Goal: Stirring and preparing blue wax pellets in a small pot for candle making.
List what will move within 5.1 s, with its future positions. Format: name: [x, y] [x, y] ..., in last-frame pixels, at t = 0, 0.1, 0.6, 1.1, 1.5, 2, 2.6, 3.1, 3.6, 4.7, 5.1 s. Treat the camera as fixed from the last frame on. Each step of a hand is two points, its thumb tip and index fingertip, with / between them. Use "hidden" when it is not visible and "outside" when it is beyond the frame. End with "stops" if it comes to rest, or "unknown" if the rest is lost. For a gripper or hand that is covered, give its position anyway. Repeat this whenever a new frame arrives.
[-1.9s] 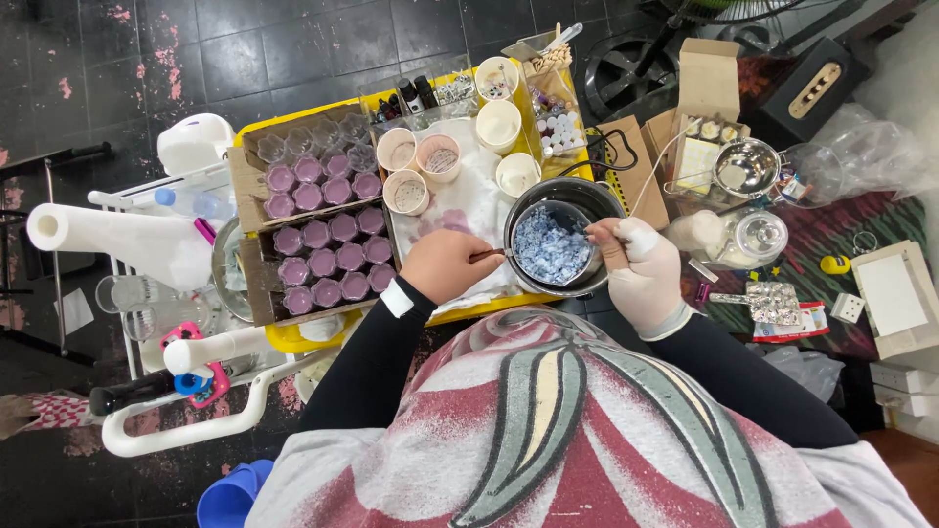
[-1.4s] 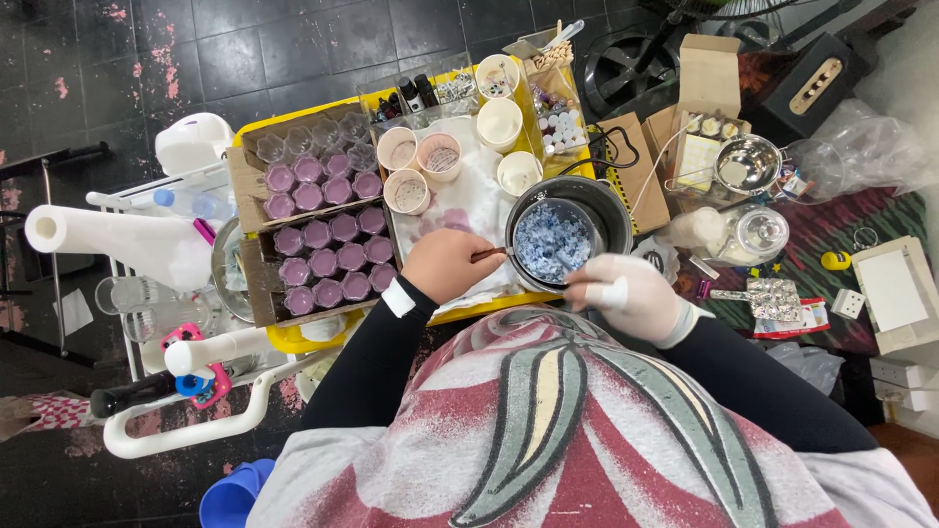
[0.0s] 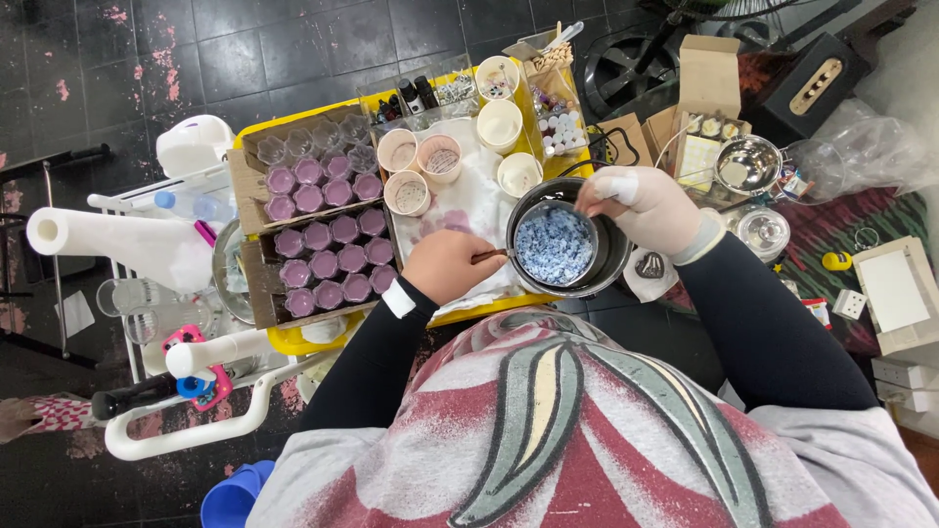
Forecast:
thin metal stirring spoon: [577, 214] [584, 225] [566, 210] [574, 227] [590, 241] [584, 246] [585, 235] [568, 246] [594, 246] [586, 244] [556, 259]
right hand: [598, 209]/[586, 210] [612, 216]/[596, 218] [573, 198]/[574, 198] [591, 225]/[591, 222] [596, 240]/[598, 237] [597, 249]/[585, 238] [603, 205]/[587, 200] [595, 250]/[572, 245] [616, 210]/[599, 196] [604, 231]/[589, 216] [583, 266]/[562, 256]

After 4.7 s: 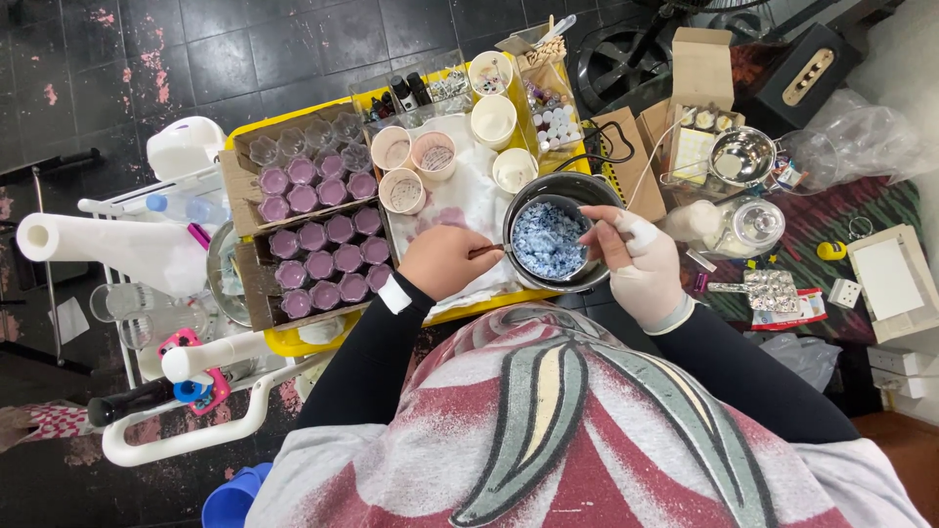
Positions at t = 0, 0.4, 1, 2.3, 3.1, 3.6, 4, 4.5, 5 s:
thin metal stirring spoon: [582, 241] [552, 256] [556, 253] [578, 257] [565, 263] [571, 267] [588, 240] [572, 262] [570, 253]
right hand: [600, 228]/[585, 213] [579, 262]/[559, 253] [594, 248]/[586, 241] [588, 256]/[584, 261] [578, 265]/[571, 259] [586, 269]/[579, 268] [601, 255]/[595, 247] [596, 270]/[580, 269] [563, 276]/[540, 275]

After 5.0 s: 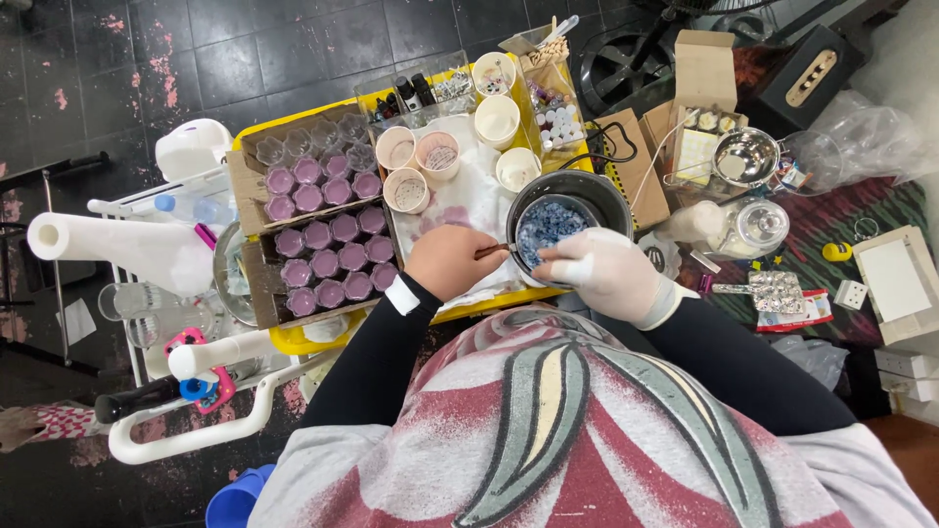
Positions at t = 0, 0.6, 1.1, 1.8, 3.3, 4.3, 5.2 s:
thin metal stirring spoon: [572, 251] [571, 240] [564, 269] [557, 260] [609, 237] [587, 233] [564, 251]
right hand: [565, 275]/[542, 273] [592, 246]/[577, 238] [598, 280]/[573, 275] [584, 263]/[562, 259] [627, 206]/[617, 200] [606, 242]/[596, 230] [579, 255]/[564, 244]

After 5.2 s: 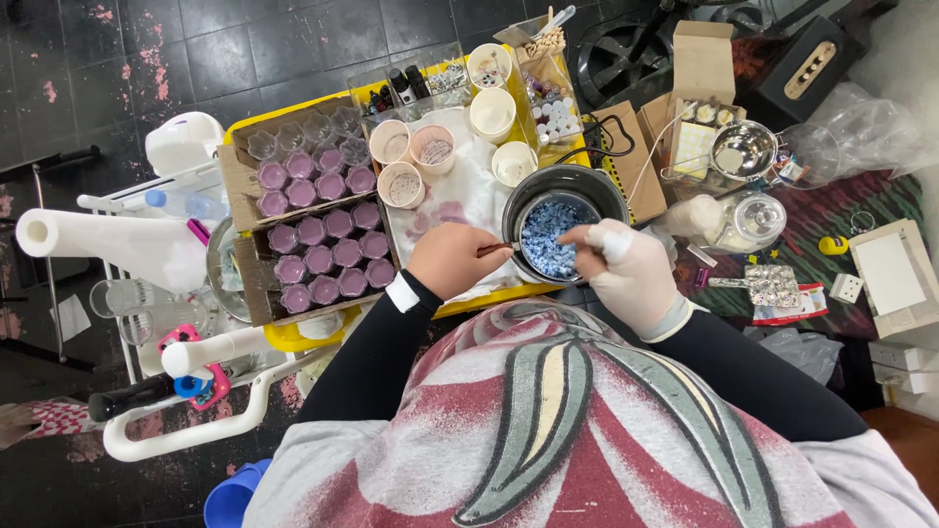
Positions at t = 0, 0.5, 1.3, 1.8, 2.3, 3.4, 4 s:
thin metal stirring spoon: [565, 246] [590, 224] [589, 235] [584, 250] [580, 271] [590, 221] [566, 267]
right hand: [580, 251]/[565, 240] [604, 206]/[589, 193] [620, 206]/[605, 203] [610, 255]/[595, 250] [618, 282]/[587, 282] [605, 228]/[600, 220] [603, 280]/[571, 280]

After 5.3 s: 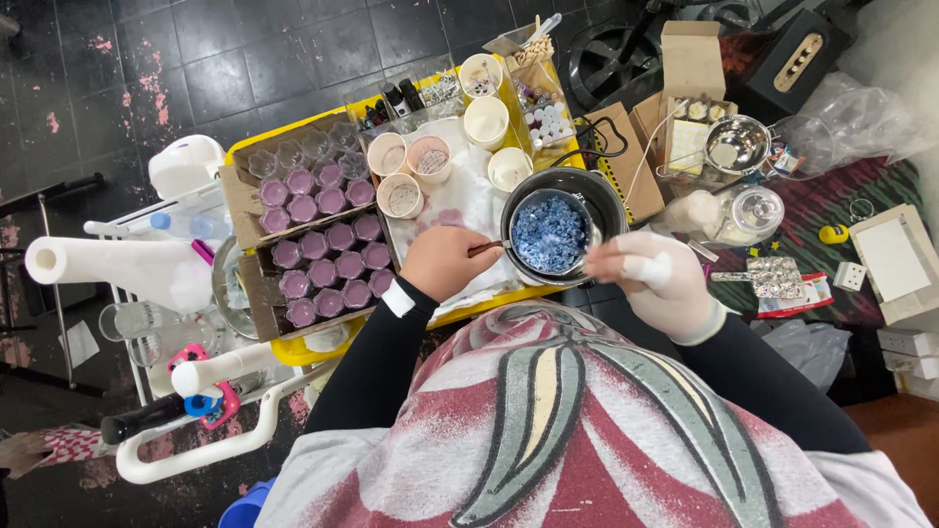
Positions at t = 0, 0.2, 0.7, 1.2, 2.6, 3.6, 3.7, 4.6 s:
thin metal stirring spoon: [580, 264] [569, 275] [584, 239] [598, 237] [575, 241] [579, 215] [569, 224] [579, 241]
left hand: [499, 252]/[486, 257] [500, 251]/[487, 255] [501, 252]/[494, 249] [484, 266]/[491, 240] [476, 237]/[485, 243] stops
right hand: [606, 270]/[592, 269] [597, 292]/[581, 290] [607, 245]/[594, 240] [620, 241]/[611, 239] [604, 259]/[585, 262] [596, 215]/[585, 203] [594, 230]/[574, 220] [603, 216]/[585, 210]

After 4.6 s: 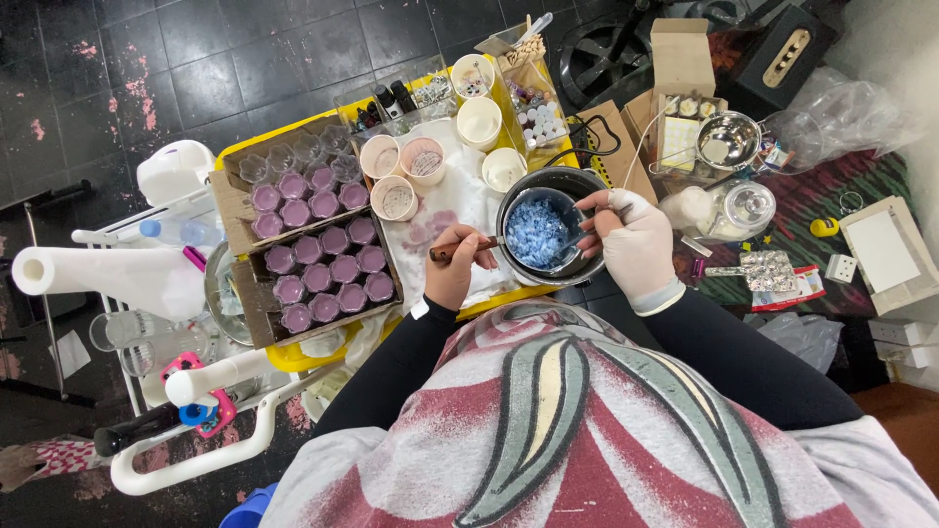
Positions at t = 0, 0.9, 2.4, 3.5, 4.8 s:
thin metal stirring spoon: [575, 239] [575, 248] [583, 235] [580, 222] [556, 229]
right hand: [599, 213]/[580, 208] [602, 251]/[583, 243] [613, 240]/[594, 240] [617, 227]/[606, 224] [581, 240]/[561, 235]

